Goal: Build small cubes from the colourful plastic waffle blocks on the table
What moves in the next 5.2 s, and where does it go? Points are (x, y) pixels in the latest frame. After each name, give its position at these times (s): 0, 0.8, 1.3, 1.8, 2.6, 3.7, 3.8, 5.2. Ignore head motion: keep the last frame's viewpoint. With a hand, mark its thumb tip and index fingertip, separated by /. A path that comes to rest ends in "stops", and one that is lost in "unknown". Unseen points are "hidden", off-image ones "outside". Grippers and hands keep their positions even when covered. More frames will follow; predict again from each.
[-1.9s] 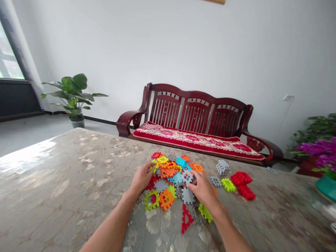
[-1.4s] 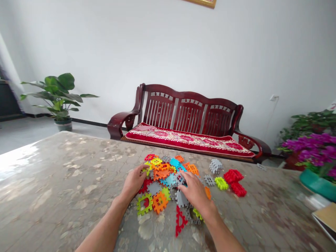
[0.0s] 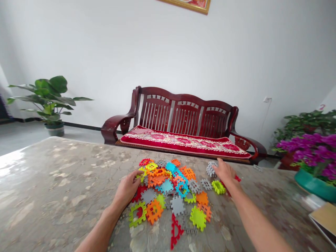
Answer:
left hand: (139, 179)/(143, 174) (138, 180)/(143, 175) (140, 182)/(143, 175) (144, 195)/(143, 182) (146, 196)/(144, 183) (144, 192)/(145, 185) (144, 192)/(145, 185) (135, 186)/(138, 176)
right hand: (214, 165)/(218, 160) (204, 197)/(203, 188) (202, 194)/(201, 188) (199, 193)/(199, 189) (196, 194)/(196, 188) (198, 194)/(196, 190) (199, 194)/(196, 191) (191, 190)/(194, 179)

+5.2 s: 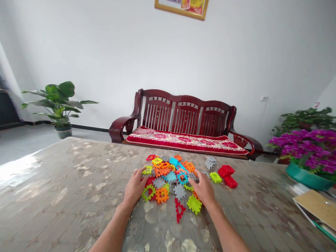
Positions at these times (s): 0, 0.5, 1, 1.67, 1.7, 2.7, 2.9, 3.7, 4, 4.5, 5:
lime green open-frame waffle block: (188, 188) (188, 188) (188, 188) (188, 188) (188, 188) (188, 188) (188, 188) (198, 176) (203, 179) (200, 182) (216, 175)
left hand: (144, 177)/(146, 169) (145, 179)/(148, 172) (145, 179)/(149, 173) stops
right hand: (191, 179)/(194, 171) (198, 175)/(195, 173) (196, 186)/(191, 175) (198, 179)/(199, 170) (200, 178)/(202, 169) (204, 173)/(205, 169) (197, 181)/(195, 175) (202, 176)/(197, 179) (208, 177)/(204, 176) (201, 187)/(201, 178) (217, 177)/(221, 174)

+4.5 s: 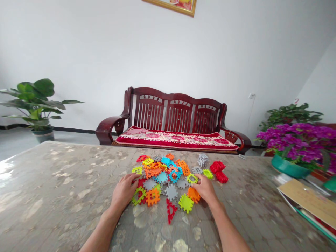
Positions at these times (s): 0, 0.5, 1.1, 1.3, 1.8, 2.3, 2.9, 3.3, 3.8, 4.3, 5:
lime green open-frame waffle block: (193, 179) (208, 172) (208, 173) (208, 173) (208, 173) (208, 173) (208, 173) (208, 173) hidden hidden hidden
lime green solid waffle block: (186, 203) (186, 203) (186, 203) (186, 203) (187, 201) (187, 201) (189, 179) (188, 179) (208, 171) stops
right hand: (194, 185)/(193, 175) (209, 174)/(213, 170) (197, 176)/(197, 174) (188, 189)/(186, 182) (189, 195)/(187, 195) (188, 198)/(186, 195) (191, 185)/(191, 181) (189, 184)/(189, 177) (208, 173)/(213, 170) (207, 173)/(212, 170) (188, 177)/(185, 176)

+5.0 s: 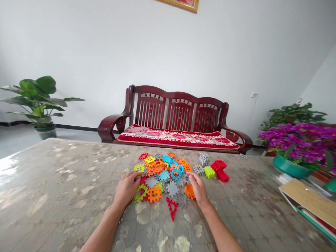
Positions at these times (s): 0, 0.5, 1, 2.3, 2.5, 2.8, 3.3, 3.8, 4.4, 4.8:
lime green round-hole waffle block: (141, 193) (141, 193) (140, 194) (139, 193) (139, 189) (139, 177) (138, 172) (135, 169) (146, 178) (153, 184)
left hand: (138, 179)/(142, 175) (138, 179)/(142, 175) (141, 179)/(144, 175) (134, 192)/(145, 185) (137, 188)/(144, 183) (139, 178)/(142, 177) (142, 171)/(141, 165) (139, 174)/(137, 160) (147, 170)/(151, 169) (158, 181)/(160, 169)

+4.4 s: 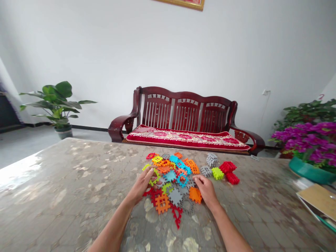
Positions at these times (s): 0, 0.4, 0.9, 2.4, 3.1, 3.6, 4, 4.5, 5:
lime green round-hole waffle block: (154, 177) (161, 183) (162, 184) (158, 188) (173, 179) (220, 170) stops
left hand: (155, 169)/(158, 168) (166, 180)/(167, 169) (167, 181)/(169, 172) (145, 176)/(147, 172) stops
right hand: (195, 178)/(192, 179) (195, 177)/(192, 178) (195, 178)/(192, 179) (156, 194)/(155, 185) (169, 181)/(169, 173) (220, 170)/(222, 168) (215, 170)/(220, 167) (216, 172)/(220, 167) (218, 177)/(218, 170)

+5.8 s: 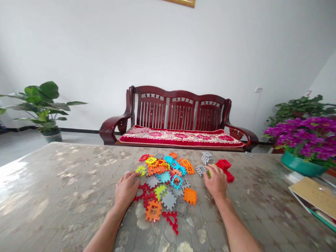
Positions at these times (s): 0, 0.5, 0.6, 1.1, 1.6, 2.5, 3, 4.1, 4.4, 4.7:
lime green small waffle block: (160, 191) (160, 191) (160, 191) (160, 191) (163, 190) (166, 190) (163, 186) (185, 176) (186, 180) (188, 179)
right hand: (206, 172)/(205, 167) (171, 196)/(168, 185) (166, 205)/(162, 189) (167, 199)/(162, 192) (166, 199)/(160, 184) (170, 192)/(165, 188) (169, 187)/(162, 187) (187, 174)/(183, 169) (187, 179)/(182, 176) (186, 177)/(185, 170)

